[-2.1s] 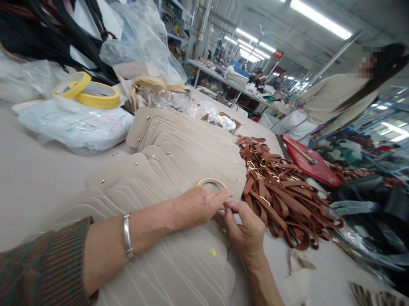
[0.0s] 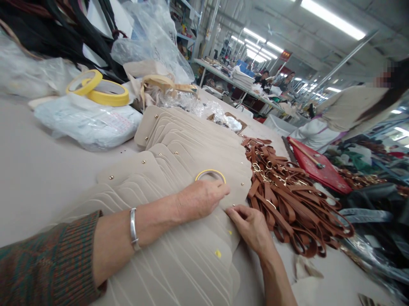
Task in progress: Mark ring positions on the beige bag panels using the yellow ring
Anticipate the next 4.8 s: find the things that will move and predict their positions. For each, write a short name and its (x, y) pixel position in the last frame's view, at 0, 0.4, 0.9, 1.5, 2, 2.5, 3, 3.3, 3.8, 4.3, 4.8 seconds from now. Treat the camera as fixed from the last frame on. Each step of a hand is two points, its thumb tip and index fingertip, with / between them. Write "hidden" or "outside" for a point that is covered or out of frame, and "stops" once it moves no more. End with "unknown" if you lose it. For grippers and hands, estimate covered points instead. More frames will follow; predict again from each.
thin yellow tape ring: (210, 179) (214, 185) (213, 185) (209, 184) (207, 182) (208, 182) (215, 184) (215, 186) (217, 188) (209, 181) (208, 181)
left hand: (219, 196)/(223, 197) (228, 202)/(235, 190) (222, 200)/(223, 202) (216, 202)/(216, 204) (213, 197)/(216, 201) (213, 198)/(217, 202) (227, 204)/(232, 196) (227, 207)/(230, 197) (228, 202)/(228, 205) (218, 198)/(217, 200) (216, 197)/(216, 200)
right hand: (228, 209)/(228, 219) (235, 205)/(232, 197) (234, 205)/(230, 204) (235, 205)/(234, 209) (236, 204)/(239, 204) (234, 205)/(232, 208) (238, 206)/(235, 200) (233, 206)/(227, 204) (239, 198)/(238, 202) (236, 194)/(235, 197) (238, 197)/(237, 199)

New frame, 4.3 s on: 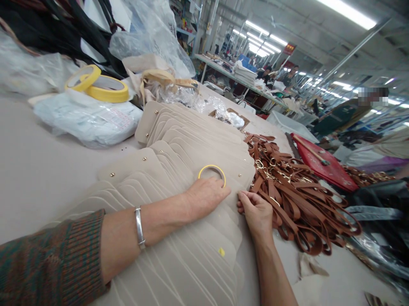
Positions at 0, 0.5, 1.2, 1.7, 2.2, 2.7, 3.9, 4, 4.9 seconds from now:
thin yellow tape ring: (212, 178) (211, 178) (218, 179) (216, 179) (219, 183) (210, 171) (209, 177) (209, 177) (216, 181)
left hand: (221, 195)/(220, 198) (219, 194)/(219, 197) (229, 195)/(233, 191) (227, 198)/(227, 199) (231, 192)/(226, 199) (219, 187)/(220, 190) (218, 194)/(219, 196) (218, 194)/(219, 197) (229, 198)/(238, 186)
right hand: (240, 192)/(238, 194) (241, 195)/(240, 196) (241, 199)/(239, 193) (240, 202)/(232, 201) (243, 193)/(239, 193) (239, 191)/(237, 192) (232, 207)/(229, 208) (230, 205)/(227, 206) (239, 202)/(236, 194)

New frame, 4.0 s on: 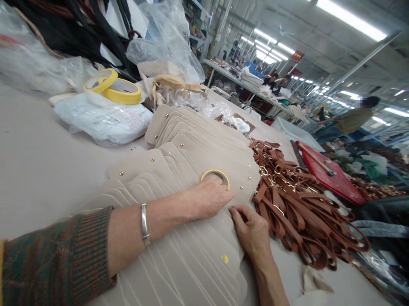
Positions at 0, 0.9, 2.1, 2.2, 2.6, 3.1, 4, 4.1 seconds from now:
thin yellow tape ring: (215, 181) (222, 185) (225, 184) (220, 181) (216, 182) (217, 183) (223, 184) (225, 185)
left hand: (223, 198)/(224, 202) (234, 203)/(244, 192) (235, 199)/(235, 202) (230, 196)/(231, 198) (225, 199)/(225, 202) (224, 199)/(224, 202) (234, 202)/(244, 190) (236, 205)/(242, 194)
right hand: (235, 210)/(231, 211) (245, 208)/(241, 200) (250, 199)/(249, 204) (248, 200)/(246, 202) (240, 197)/(238, 202) (241, 201)/(240, 202) (242, 207)/(240, 198) (242, 206)/(237, 201)

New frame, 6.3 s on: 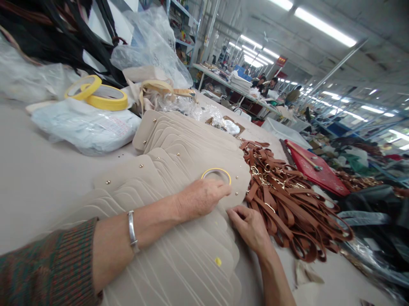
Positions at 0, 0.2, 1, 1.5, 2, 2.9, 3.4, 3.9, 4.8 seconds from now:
thin yellow tape ring: (216, 178) (216, 185) (214, 186) (210, 180) (209, 182) (214, 179) (213, 185) (213, 186) (209, 181)
left hand: (218, 196)/(226, 197) (226, 202)/(234, 196) (225, 200)/(224, 203) (218, 197)/(217, 199) (217, 199)/(216, 201) (218, 193)/(223, 195) (227, 203)/(233, 193) (224, 201)/(223, 202) (216, 196)/(217, 199)
right hand: (230, 210)/(230, 223) (237, 206)/(234, 205) (232, 200)/(230, 203) (243, 199)/(241, 200) (232, 202)/(232, 207) (229, 209)/(228, 218) (232, 205)/(229, 199) (231, 203)/(229, 203) (228, 197)/(230, 198)

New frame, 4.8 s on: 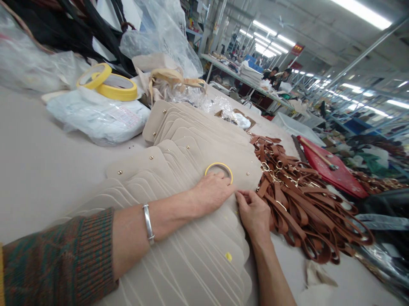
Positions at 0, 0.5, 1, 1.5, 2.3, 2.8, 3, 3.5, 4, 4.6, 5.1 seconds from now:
thin yellow tape ring: (219, 175) (219, 175) (224, 173) (225, 180) (219, 174) (218, 175) (219, 176) (217, 175) (217, 178) (218, 174) (223, 174)
left hand: (226, 191)/(227, 195) (226, 191)/(227, 195) (228, 189)/(231, 193) (240, 198)/(245, 191) (227, 190)/(227, 193) (227, 192)/(226, 195) (226, 191)/(225, 194) (226, 191)/(226, 194) (224, 194)/(225, 197) (224, 191)/(225, 194) (230, 192)/(232, 193)
right hand: (238, 193)/(239, 194) (240, 193)/(239, 196) (238, 204)/(239, 216) (245, 200)/(240, 195) (254, 190)/(252, 192) (244, 187)/(243, 191) (242, 186)/(242, 189) (245, 188)/(243, 192) (239, 195)/(237, 199) (237, 202)/(236, 204) (240, 196)/(236, 191)

